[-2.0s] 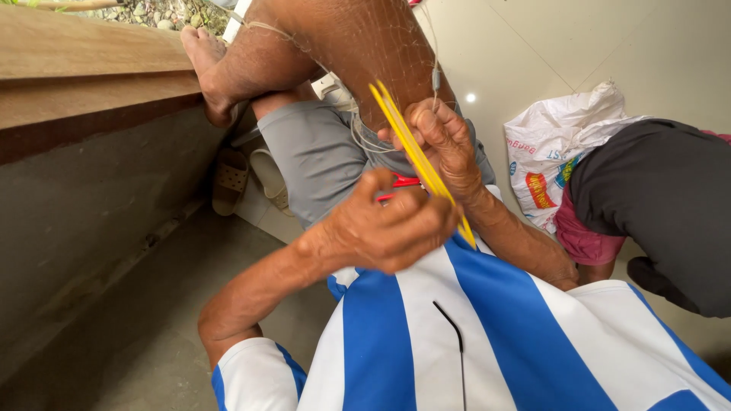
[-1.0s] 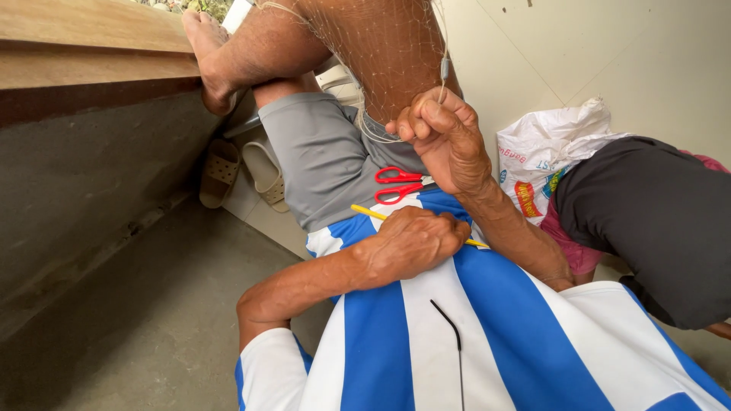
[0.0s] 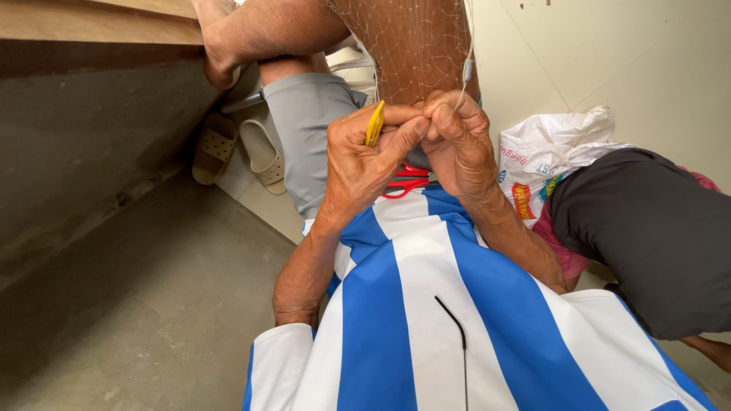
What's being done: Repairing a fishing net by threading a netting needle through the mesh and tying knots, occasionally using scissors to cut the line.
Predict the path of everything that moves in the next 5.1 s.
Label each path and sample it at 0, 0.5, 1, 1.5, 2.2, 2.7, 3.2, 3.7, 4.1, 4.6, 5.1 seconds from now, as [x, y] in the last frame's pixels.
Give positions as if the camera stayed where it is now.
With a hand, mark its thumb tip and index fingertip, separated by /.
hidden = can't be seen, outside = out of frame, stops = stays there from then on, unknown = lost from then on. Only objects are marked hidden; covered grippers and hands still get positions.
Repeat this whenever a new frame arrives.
yellow netting needle: [373, 128] [394, 190] [405, 189] [406, 199] [418, 199] [418, 200] [430, 226] [437, 216] [332, 152] [322, 133] [399, 126]
clear fishing net with weighted line: [420, 57] [421, 58] [418, 55] [406, 63] [413, 63] [416, 62] [425, 59] [418, 57] [420, 55] [415, 58] [411, 50]
left hand: [429, 124]/[429, 116] [427, 153]/[430, 151] [431, 165]/[435, 169] [430, 177]/[428, 183] [456, 200]/[442, 193] [458, 201]/[441, 192] [472, 233]/[459, 220] [478, 215]/[463, 205] [394, 157]/[399, 90] [390, 99]/[380, 109] [432, 141]/[450, 112]
right hand: [442, 112]/[431, 116] [448, 109]/[439, 119] [437, 113]/[428, 119] [410, 133]/[411, 126] [433, 119]/[436, 127] [433, 120]/[435, 127] [436, 125]/[442, 115] [447, 124]/[441, 120] [446, 115]/[454, 132] [437, 119]/[434, 127] [431, 127]/[422, 125]

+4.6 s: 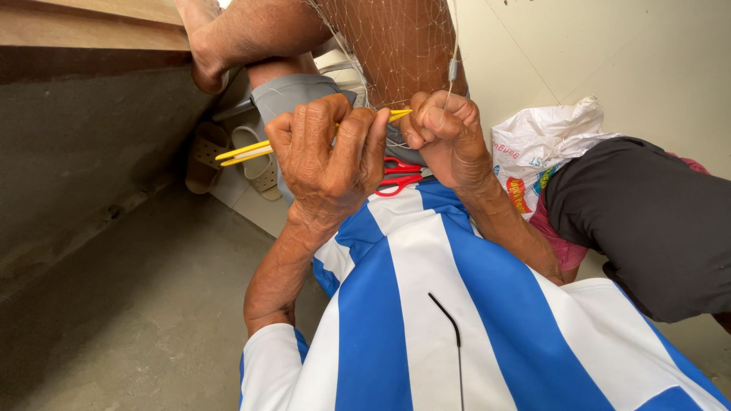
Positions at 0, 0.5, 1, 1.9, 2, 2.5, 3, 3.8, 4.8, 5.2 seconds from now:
yellow netting needle: [314, 137] [391, 128] [429, 180] [162, 219] [202, 241] [520, 262] [528, 233] [522, 238] [296, 125] [315, 252]
left hand: [381, 101]/[371, 111] [424, 142]/[441, 113] [448, 228]/[449, 220] [229, 201]/[230, 190] [279, 208]/[225, 211] [561, 286]/[536, 284] [572, 250]/[546, 255] [563, 261]/[551, 257] [332, 102]/[376, 80] [384, 283]/[406, 265]
right hand: [429, 120]/[427, 128] [424, 127]/[414, 126] [422, 118]/[421, 126] [427, 120]/[429, 126] [426, 117]/[427, 124] [412, 137]/[424, 123] [433, 134]/[433, 135] [432, 114]/[413, 108] [437, 110]/[426, 122] [422, 122]/[418, 126]

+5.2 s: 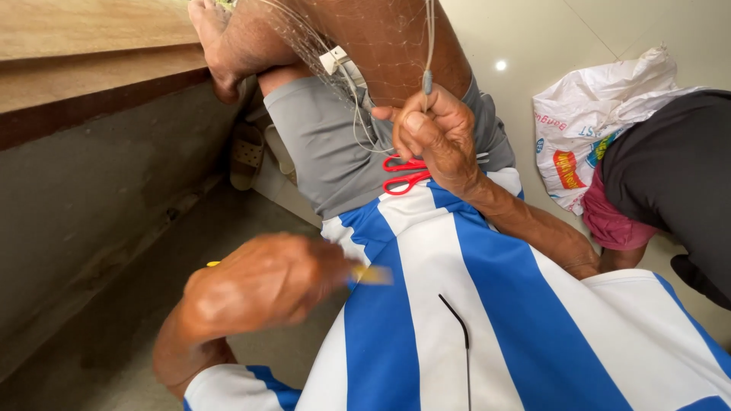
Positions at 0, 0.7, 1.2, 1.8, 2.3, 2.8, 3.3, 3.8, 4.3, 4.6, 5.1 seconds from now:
yellow netting needle: [297, 271] [348, 149] [362, 74] [303, 68] [361, 34] [366, 57] [390, 68] [422, 121] [417, 133] [426, 174] [311, 247]
clear fishing net with weighted line: [383, 57] [390, 50] [402, 43] [396, 42] [408, 49] [399, 47] [399, 44] [386, 45] [393, 49] [399, 46] [389, 54]
left hand: [369, 295]/[389, 275] [376, 131]/[377, 135] [388, 39]/[393, 39] [366, 81]/[379, 56] [383, 56]/[416, 20] [374, 92]/[396, 80] [429, 134]/[452, 123] [427, 196]/[448, 179] [417, 197]/[438, 190] [419, 216]/[452, 210] [330, 228]/[323, 209]
right hand: [411, 119]/[408, 124] [409, 120]/[406, 116] [413, 118]/[406, 112] [412, 114]/[414, 115] [412, 121]/[407, 119] [421, 127]/[412, 121] [441, 121]/[416, 101] [437, 104]/[426, 96] [428, 115]/[421, 107] [459, 84]/[430, 88] [435, 107]/[417, 85]

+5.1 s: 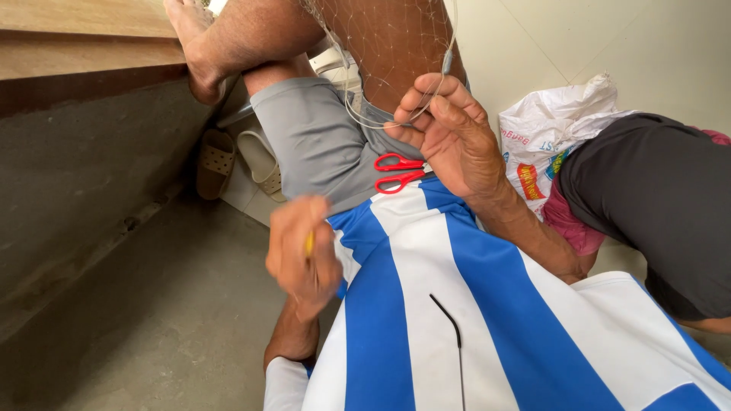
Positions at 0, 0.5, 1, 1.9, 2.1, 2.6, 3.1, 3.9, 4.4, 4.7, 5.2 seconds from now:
yellow netting needle: [310, 243] [320, 251] [291, 257] [465, 229] [350, 111] [302, 52] [325, 26] [439, 168] [354, 164] [348, 234] [303, 251]
clear fishing net with weighted line: [397, 53] [401, 58] [390, 66] [392, 41] [395, 21] [395, 30] [402, 29] [398, 34] [393, 43] stops
left hand: [329, 224]/[323, 205] [332, 240]/[336, 225] [318, 247]/[314, 234] [512, 257]/[511, 243] [444, 116]/[434, 61] [397, 53]/[383, 62] [408, 92]/[388, 80] [446, 229]/[458, 232] [372, 163]/[360, 125] [384, 224]/[396, 211] [336, 251]/[346, 235]
right hand: [440, 108]/[422, 86] [422, 116]/[413, 97] [416, 122]/[408, 126] [412, 113]/[403, 113] [417, 120]/[409, 113] [431, 103]/[407, 119] [430, 111]/[408, 129] [443, 90]/[422, 101] [434, 90]/[414, 95] [440, 92]/[406, 98] [416, 105]/[409, 104]

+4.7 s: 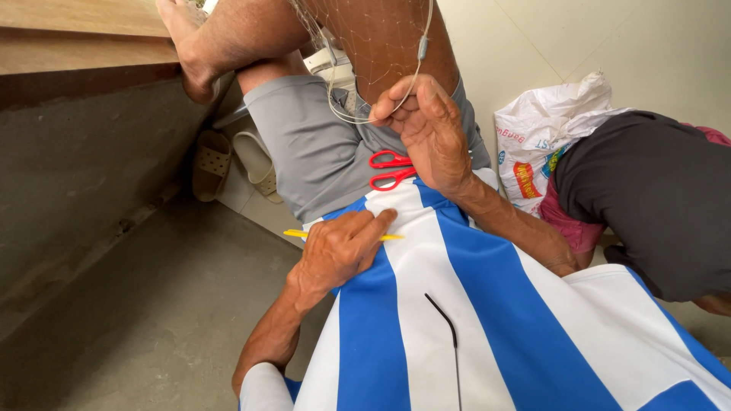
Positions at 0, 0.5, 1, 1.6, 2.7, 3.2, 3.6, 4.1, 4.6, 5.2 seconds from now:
yellow netting needle: [343, 235] [299, 253] [364, 173] [361, 184] [349, 192] [375, 236] [422, 193] [298, 160] [86, 135] [288, 165]
clear fishing net with weighted line: [379, 48] [381, 52] [375, 59] [375, 66] [380, 59] [392, 51] [388, 47] [384, 53] [381, 57] [381, 60]
left hand: [378, 225]/[389, 212] [332, 252]/[341, 237] [408, 135]/[375, 120] [395, 153]/[394, 144] [385, 168]/[384, 156] [436, 210]/[433, 198] [476, 165]/[473, 161] [368, 125]/[359, 84] [62, 153]/[86, 109] [368, 143]/[362, 143]
right hand: [428, 94]/[396, 100] [405, 106]/[398, 106] [403, 111]/[393, 108] [408, 113]/[395, 123] [411, 113]/[402, 111] [401, 132]/[412, 102] [409, 135]/[416, 114] [417, 113]/[414, 125] [409, 113]/[410, 126] [418, 114]/[424, 135]

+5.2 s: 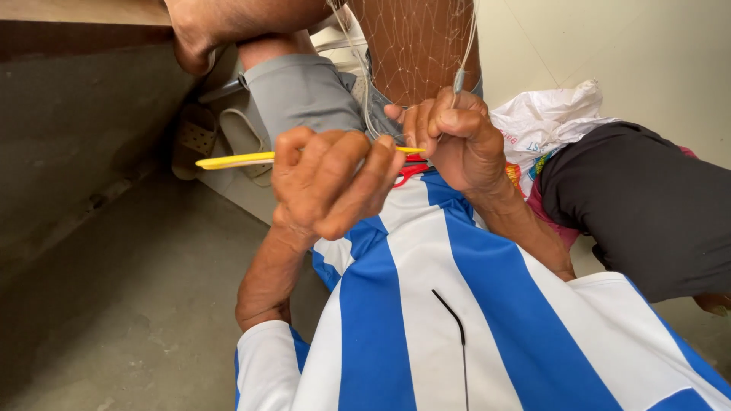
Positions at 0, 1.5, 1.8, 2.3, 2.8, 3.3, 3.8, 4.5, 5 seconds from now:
yellow netting needle: [311, 155] [432, 147] [405, 279] [380, 238] [460, 241] [472, 254] [471, 250] [471, 247] [462, 247]
clear fishing net with weighted line: [413, 55] [394, 50] [406, 51] [406, 55] [401, 61] [403, 63] [404, 61] stops
left hand: [395, 140]/[391, 140] [501, 176]/[513, 181] [448, 357]/[437, 368] [414, 235]/[425, 231] [512, 285]/[501, 279] [526, 313]/[495, 295] [513, 303]/[492, 304] [513, 302]/[493, 305] [521, 300]/[486, 296]
right hand: [445, 115]/[447, 136] [422, 124]/[410, 130] [419, 115]/[418, 129] [425, 113]/[418, 129] [425, 119]/[416, 130] [433, 119]/[417, 132] [431, 118]/[417, 132] [427, 113]/[422, 128] [430, 113]/[419, 106]

